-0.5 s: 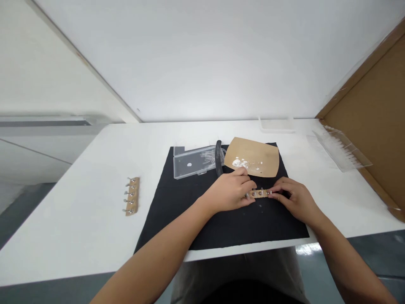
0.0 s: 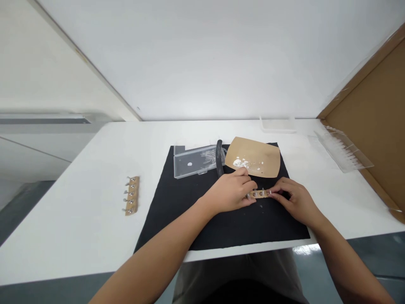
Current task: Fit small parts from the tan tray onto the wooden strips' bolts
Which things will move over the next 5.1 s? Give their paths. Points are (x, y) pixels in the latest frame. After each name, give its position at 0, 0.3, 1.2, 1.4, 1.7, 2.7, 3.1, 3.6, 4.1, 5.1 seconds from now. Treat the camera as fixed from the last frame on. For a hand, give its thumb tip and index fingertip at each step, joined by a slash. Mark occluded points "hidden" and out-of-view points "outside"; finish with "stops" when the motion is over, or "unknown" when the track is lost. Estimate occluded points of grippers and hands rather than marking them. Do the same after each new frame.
wooden strip with five bolts: (254, 193) (254, 195) (247, 199) stops
left hand: (255, 199)/(253, 189) (259, 205)/(253, 187) (206, 160)/(206, 162) (206, 159)/(206, 162) (206, 160)/(205, 162) (249, 172)/(247, 172) (223, 155)/(219, 153) (243, 164)/(244, 157) (254, 173)/(252, 173) (255, 174)/(249, 173)
right hand: (271, 192)/(269, 193) (271, 195)/(268, 191) (263, 203)/(260, 195) (268, 204)/(264, 192) (271, 197)/(265, 191) (248, 171)/(249, 171) (255, 166)/(258, 169) (256, 163)/(259, 165) (255, 172)/(254, 176) (252, 182)/(249, 174)

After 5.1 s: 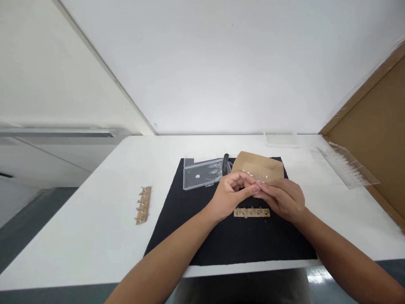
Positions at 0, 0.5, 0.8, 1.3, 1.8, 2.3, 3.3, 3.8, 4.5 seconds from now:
black curved nail file: (225, 165) (225, 165) (225, 165) (226, 165) (227, 165) (258, 165) (250, 161) (253, 170) (255, 169)
small clear nail tip: (258, 187) (260, 187) (266, 175) (263, 173) (262, 173) (264, 174) (271, 167) (267, 168) (264, 168)
left hand: (261, 189)/(255, 186) (262, 188)/(255, 188) (238, 169)/(233, 166) (225, 174)/(224, 175) (222, 172)/(222, 168) (249, 179)/(252, 172) (245, 174)/(248, 169) (253, 179)/(256, 181) (254, 178)/(255, 185)
right hand: (257, 195)/(254, 188) (259, 192)/(256, 193) (269, 179)/(267, 179) (265, 174)/(266, 177) (265, 174)/(268, 178) (266, 174)/(269, 178) (273, 169)/(274, 173) (269, 169)/(270, 172) (265, 169)/(268, 173)

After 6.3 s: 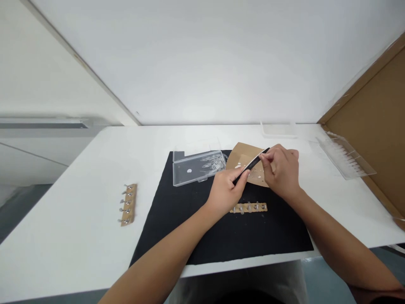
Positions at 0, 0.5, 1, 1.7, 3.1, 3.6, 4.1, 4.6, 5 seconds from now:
black curved nail file: (251, 165) (251, 165) (251, 165) (258, 163) (217, 152) (213, 161) stops
small clear nail tip: (260, 155) (263, 154) (260, 156) (270, 156) (258, 170) (252, 181) (254, 180) (258, 181) (259, 185)
left hand: (249, 172)/(245, 185) (248, 171)/(245, 184) (249, 172)/(244, 186) (247, 173)/(250, 166) (217, 156)/(215, 149) (253, 175)/(254, 181) (252, 175)/(252, 179) (258, 180)/(256, 181) (262, 183)/(255, 186)
right hand: (261, 159)/(265, 165) (263, 156)/(266, 164) (261, 157)/(265, 164) (271, 158)/(273, 161) (262, 172)/(268, 176) (255, 184)/(262, 193) (257, 182)/(264, 190) (254, 185)/(262, 187) (253, 192)/(256, 179)

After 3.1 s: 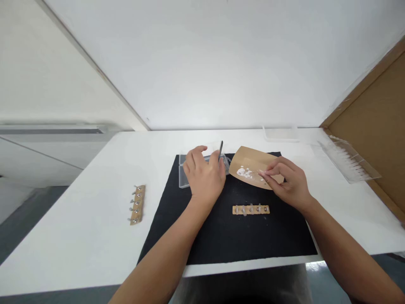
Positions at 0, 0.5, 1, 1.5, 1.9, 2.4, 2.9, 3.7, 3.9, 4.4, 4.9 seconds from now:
wooden strip with five bolts: (251, 209) (251, 209) (251, 209) (251, 209) (251, 209) (251, 209) (251, 209) (259, 208) (260, 209) (261, 209) hidden
black curved nail file: (220, 155) (216, 163) stops
small clear nail tip: (259, 172) (254, 183) (255, 181) (260, 183) (260, 186) (260, 188) (268, 200) (268, 208) (268, 210) (266, 209) hidden
left hand: (219, 158)/(218, 152) (254, 177)/(255, 183) (253, 177)/(254, 180) (260, 182)/(258, 183) (263, 184)/(257, 187) (263, 186)/(249, 187) (256, 187)/(249, 189) (262, 211)/(250, 215) (262, 212)/(251, 216) (263, 216)/(257, 215) (266, 215)/(269, 213)
right hand: (263, 173)/(269, 178) (256, 186)/(264, 195) (259, 184)/(265, 191) (255, 186)/(263, 188) (254, 193)/(258, 180) (257, 192)/(261, 184) (266, 208)/(272, 197) (268, 218)/(274, 208) (268, 219)/(276, 209) (268, 216)/(273, 208) (268, 216)/(272, 208)

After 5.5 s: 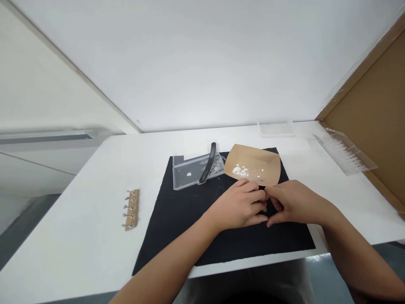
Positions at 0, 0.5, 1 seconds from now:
left hand: (270, 218)/(264, 209) (270, 213)/(263, 208) (255, 192)/(257, 182)
right hand: (269, 223)/(277, 207) (270, 219)/(277, 206) (265, 214)/(265, 203)

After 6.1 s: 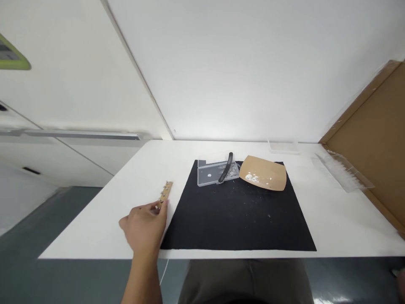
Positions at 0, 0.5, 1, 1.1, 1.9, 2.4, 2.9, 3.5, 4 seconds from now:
wooden strip with five bolts: (164, 196) (199, 184) (263, 204) (264, 204) (261, 198) stops
left hand: (166, 200)/(161, 206) (196, 194)/(191, 195) (259, 207)/(257, 203) (259, 207)/(257, 203) (256, 202)/(254, 197) (253, 197)/(252, 197) stops

